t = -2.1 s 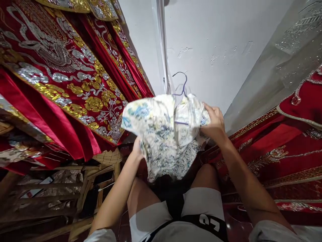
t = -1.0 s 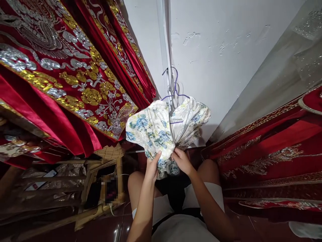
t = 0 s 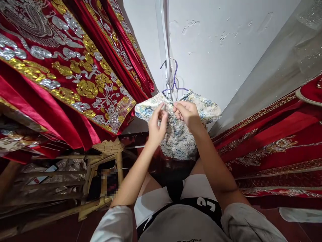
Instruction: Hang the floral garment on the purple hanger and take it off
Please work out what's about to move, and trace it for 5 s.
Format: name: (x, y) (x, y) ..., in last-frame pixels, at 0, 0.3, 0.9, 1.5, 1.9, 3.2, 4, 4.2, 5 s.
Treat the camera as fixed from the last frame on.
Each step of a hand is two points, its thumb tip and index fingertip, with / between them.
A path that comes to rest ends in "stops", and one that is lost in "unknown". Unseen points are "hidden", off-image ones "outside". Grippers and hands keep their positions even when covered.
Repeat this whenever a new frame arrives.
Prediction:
white and blue floral top: (178, 122) (174, 122) (178, 123) (178, 147) (168, 140) (179, 132) (184, 128) (181, 127) (171, 140)
purple wire hanger: (175, 99) (175, 99) (175, 99) (175, 99) (175, 99) (175, 99) (175, 97) (175, 97) (171, 122)
left hand: (168, 118)/(166, 109) (169, 99)/(167, 103) (160, 129)/(160, 129) (174, 140)/(175, 139) (150, 144)/(147, 150) (148, 108)/(153, 104) (149, 101)/(151, 100) (142, 108)/(144, 106) unknown
right hand: (172, 101)/(175, 112) (173, 109)/(174, 117) (182, 137)/(183, 145) (173, 131)/(176, 127) (176, 111)/(174, 110) (207, 114)/(211, 110) unknown

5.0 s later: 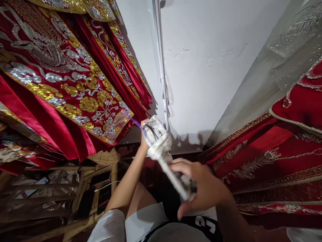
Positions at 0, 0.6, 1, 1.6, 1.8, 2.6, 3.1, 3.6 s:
white and blue floral top: (164, 151) (159, 145) (158, 143) (157, 139) (158, 139) (171, 135) (169, 133) (159, 130)
purple wire hanger: (151, 140) hidden hidden (160, 114) stops
right hand: (179, 219)/(164, 173) (191, 171)/(181, 165) (177, 160)/(175, 169) (170, 156)/(171, 163) (167, 157)/(170, 163) (166, 126)/(166, 133) (168, 119)/(167, 127) (169, 142)/(169, 148)

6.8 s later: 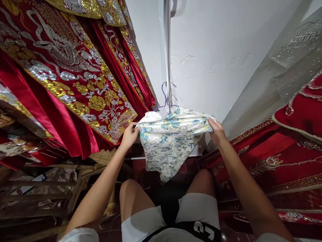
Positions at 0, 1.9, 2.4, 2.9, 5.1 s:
white and blue floral top: (171, 139) hidden hidden (163, 143) (168, 136)
right hand: (207, 117)/(200, 120) (181, 178)/(168, 172) (183, 175)/(172, 171) (171, 161)/(173, 167) (173, 154)/(173, 158)

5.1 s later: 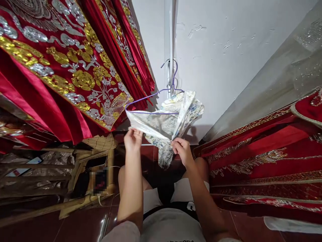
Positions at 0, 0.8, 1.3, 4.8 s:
white and blue floral top: (167, 124) (164, 157) (160, 142) (158, 131)
left hand: (131, 123)/(134, 130) (167, 144)/(169, 139) (138, 137)/(134, 144) unknown
right hand: (173, 143)/(172, 147) (168, 147)/(163, 140) (180, 117)/(178, 116) (173, 146)/(170, 154)

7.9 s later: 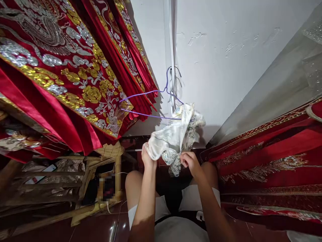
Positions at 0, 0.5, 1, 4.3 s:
white and blue floral top: (176, 136) (179, 161) (171, 146) (170, 133)
purple wire hanger: (162, 103) (162, 103) (162, 103) (188, 106)
left hand: (147, 140)/(149, 145) (177, 148)/(178, 142) (152, 155)/(150, 156) (145, 137)/(160, 135)
right hand: (179, 155)/(184, 163) (176, 157)/(178, 156) (183, 120)/(182, 121) (204, 126)/(210, 104)

